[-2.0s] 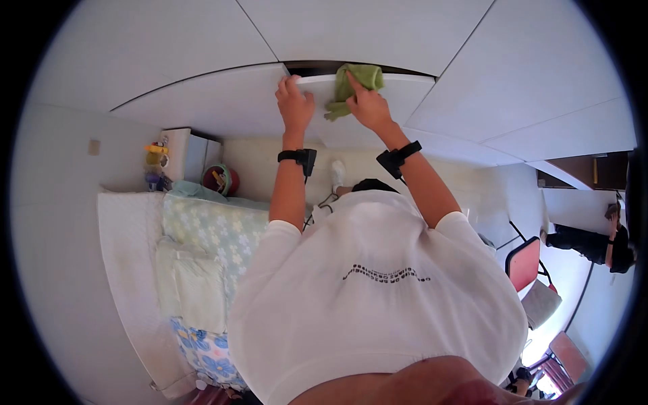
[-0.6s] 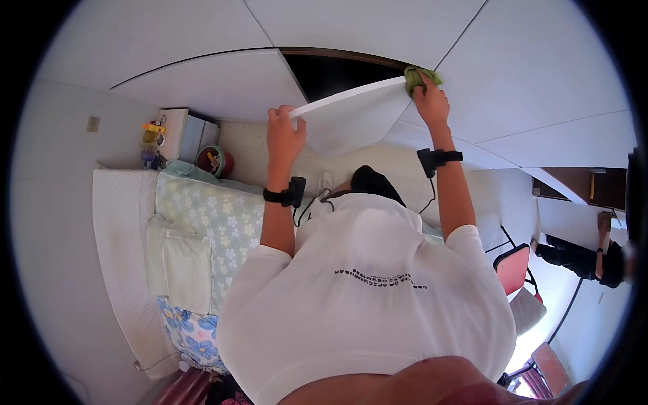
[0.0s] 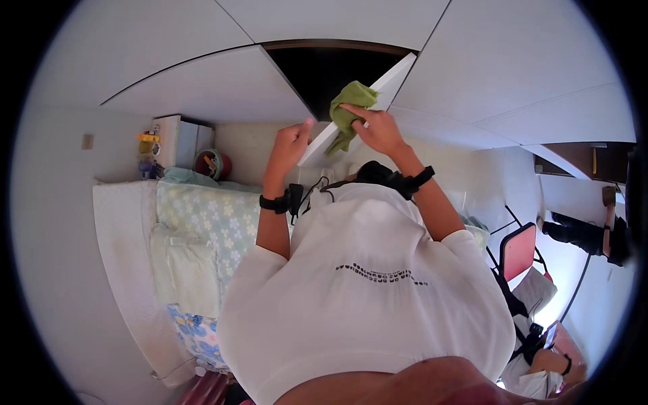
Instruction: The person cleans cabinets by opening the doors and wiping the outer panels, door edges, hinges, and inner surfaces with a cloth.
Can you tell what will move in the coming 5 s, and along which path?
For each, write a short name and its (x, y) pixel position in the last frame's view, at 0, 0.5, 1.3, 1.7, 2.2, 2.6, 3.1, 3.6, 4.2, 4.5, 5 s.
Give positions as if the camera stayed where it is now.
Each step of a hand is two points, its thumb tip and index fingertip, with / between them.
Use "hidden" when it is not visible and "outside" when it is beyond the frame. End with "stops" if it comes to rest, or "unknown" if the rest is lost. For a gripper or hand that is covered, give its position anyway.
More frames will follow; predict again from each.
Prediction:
green cleaning cloth: (349, 109) (409, 66) (398, 71) (372, 108) (395, 75) (327, 84) (280, 93) (345, 77) (289, 141) (344, 66) (350, 63)
white cabinet door: (362, 111) (366, 132) (361, 145) (365, 141) (334, 135) (320, 106) (324, 96) (310, 98) (286, 116) (296, 127) (295, 129)
left hand: (311, 121)/(304, 142) (345, 146)/(343, 153) (338, 164)/(336, 173) (332, 184)/(323, 183) (285, 169)/(278, 160) (256, 108)/(248, 104) (244, 98)/(244, 90) (245, 117)/(242, 108) (256, 147)/(255, 126) (272, 172)/(275, 158) (227, 82)/(229, 69)
right hand: (359, 121)/(346, 102) (406, 84)/(401, 66) (408, 80)/(402, 62) (377, 129)/(369, 107) (400, 87)/(398, 66) (349, 84)/(340, 64) (299, 90)/(294, 70) (345, 85)/(343, 71) (293, 136)/(299, 127) (334, 80)/(356, 61) (322, 79)/(341, 55)

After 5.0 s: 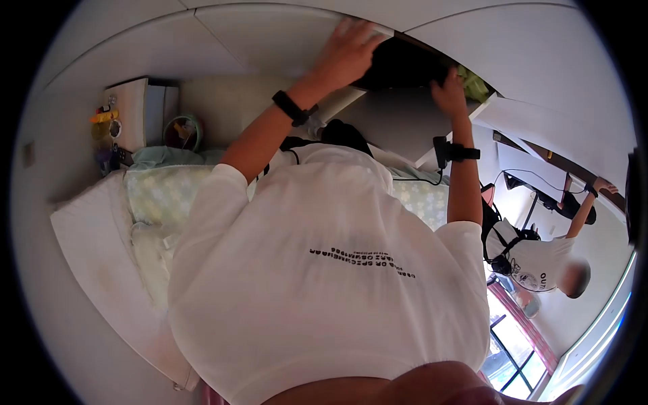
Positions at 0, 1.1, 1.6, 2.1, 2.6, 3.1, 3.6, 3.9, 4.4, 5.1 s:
green cleaning cloth: (471, 84) (338, 28) (384, 38) (411, 62) (394, 65) (348, 48) (295, 31) (264, 24) (267, 22) (396, 96)
white cabinet door: (410, 122) (410, 122) (410, 122) (415, 101) (404, 94) (418, 79) stops
white cabinet door: (283, 44) (269, 60) (270, 66) (276, 62) (265, 67) (238, 87) (208, 111) (200, 108) (209, 99) (256, 73)
left hand: (379, 58)/(390, 46) (360, 89)/(351, 79) (361, 88)/(350, 81) (361, 82)/(349, 82) (349, 97)/(335, 101) (313, 135)/(298, 139) (269, 154)/(262, 155) (264, 156)/(255, 157) (276, 154)/(267, 154) (342, 126)/(336, 103)
right hand: (437, 81)/(457, 67) (354, 41)/(327, 15) (386, 57)/(367, 33) (438, 91)/(437, 77) (410, 73)/(413, 67) (346, 56)/(347, 35) (222, 24)/outside (285, 24)/outside (282, 26)/(284, 5) (405, 92)/(410, 94)

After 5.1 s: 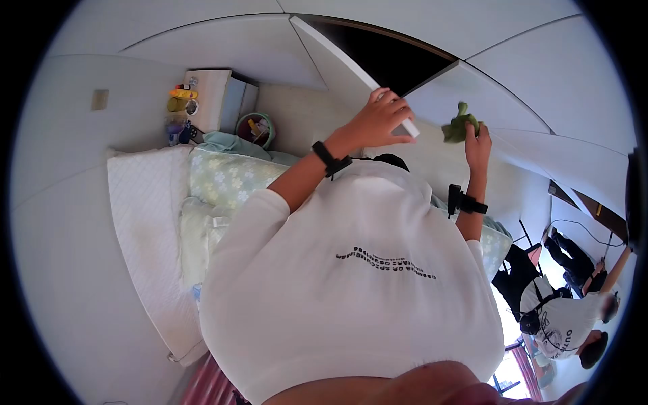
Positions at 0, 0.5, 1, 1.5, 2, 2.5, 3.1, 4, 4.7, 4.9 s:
green cleaning cloth: (460, 125) (419, 120) (414, 93) (371, 67) (292, 63) (177, 39) (159, 152) (153, 151) (165, 134) (190, 157)
white cabinet door: (347, 78) (364, 81) (417, 150) stops
white cabinet door: (263, 49) (263, 49) (263, 49) (263, 49) (263, 49) (263, 49) (263, 49) (286, 24) (282, 66) (289, 79)
left hand: (412, 141)/(409, 119) (424, 88)/(440, 82) (387, 115)/(391, 94) (369, 92)/(359, 62) (321, 106)/(305, 77) (205, 51)/(192, 41) (133, 155)/(138, 146) (141, 146)/(137, 137) (161, 144)/(171, 118) (182, 164)/(197, 146)
right hand: (468, 121)/(472, 124) (424, 116)/(433, 107) (424, 89)/(424, 76) (387, 83)/(383, 61) (288, 84)/(271, 35) (169, 70)/(166, 14) (143, 93)/(154, 56) (186, 57)/(173, 11) (167, 116)/(167, 98) (189, 136)/(186, 123)

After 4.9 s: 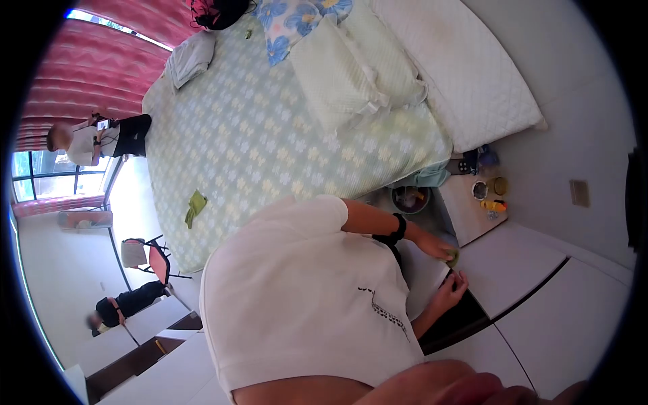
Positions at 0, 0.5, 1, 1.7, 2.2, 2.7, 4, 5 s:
green cleaning cloth: (452, 258) (440, 267) (395, 310) (358, 282) (353, 300) (320, 270) (355, 249) (351, 253)
white cabinet door: (425, 283) (396, 295) (358, 321) (320, 334) (311, 328) (280, 319) (337, 310) (330, 309)
left hand: (454, 259)/(450, 260) (439, 263)/(444, 259) (405, 271)/(401, 276) (363, 284)/(368, 281) (332, 285)/(338, 282) (312, 273)/(325, 270) (338, 276)/(357, 253) (336, 274)/(352, 253)
right hand: (455, 275)/(462, 271) (431, 279)/(435, 271) (396, 322)/(395, 322) (348, 288)/(351, 291) (360, 306)/(360, 313) (325, 276)/(333, 275) (363, 268)/(356, 254) (355, 269)/(351, 258)

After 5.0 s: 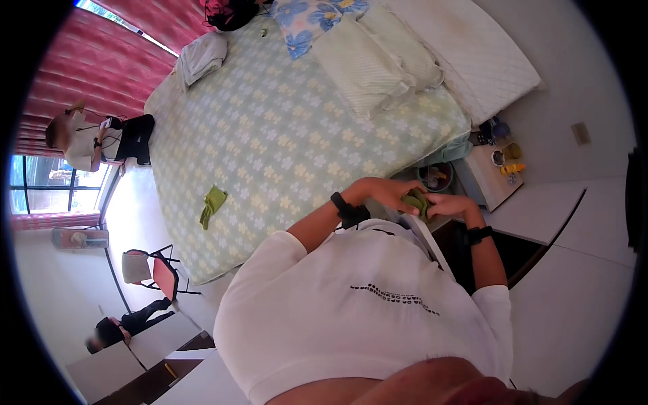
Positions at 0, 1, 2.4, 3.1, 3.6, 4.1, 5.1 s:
green cleaning cloth: (418, 201) (420, 205) (420, 216) (465, 193) (455, 231) (449, 252) (413, 208)
left hand: (417, 215)/(423, 196) (419, 217)/(425, 210) (430, 211)/(426, 215) (406, 233)/(415, 231) (405, 227)/(414, 223) (408, 227)/(414, 223) (403, 226)/(422, 205)
right hand: (426, 217)/(417, 210) (420, 219)/(431, 211) (433, 228)/(437, 229) (475, 200)/(472, 187) (426, 243)/(428, 235) (434, 248)/(432, 245) (410, 229)/(411, 197)

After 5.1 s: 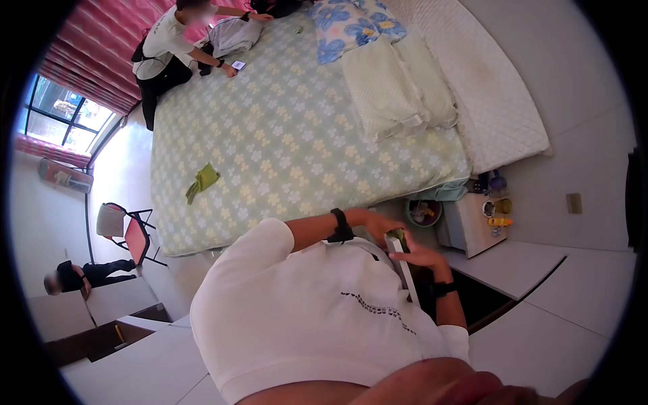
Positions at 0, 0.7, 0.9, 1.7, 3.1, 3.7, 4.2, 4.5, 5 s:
green cleaning cloth: (398, 237) (403, 244) (404, 250) (412, 242) (475, 246) (460, 231) (440, 282) (425, 313) (440, 332)
white cabinet door: (405, 268) (401, 267) (404, 276) (411, 268) (455, 279) (457, 282) (445, 296) (424, 294) (433, 291)
left hand: (385, 252)/(407, 236) (384, 256)/(403, 244) (390, 261)/(412, 249) (399, 251)/(418, 239) (465, 246)/(475, 244) (459, 223)/(458, 234) (433, 262)/(437, 276) (416, 297)/(424, 305) (438, 327)/(432, 326)
right hand: (391, 256)/(398, 227) (394, 271)/(400, 245) (400, 267)/(408, 244) (405, 262)/(416, 247) (462, 281)/(456, 285) (469, 246)/(464, 250) (441, 269)/(444, 279) (419, 278)/(417, 300) (432, 254)/(420, 275)

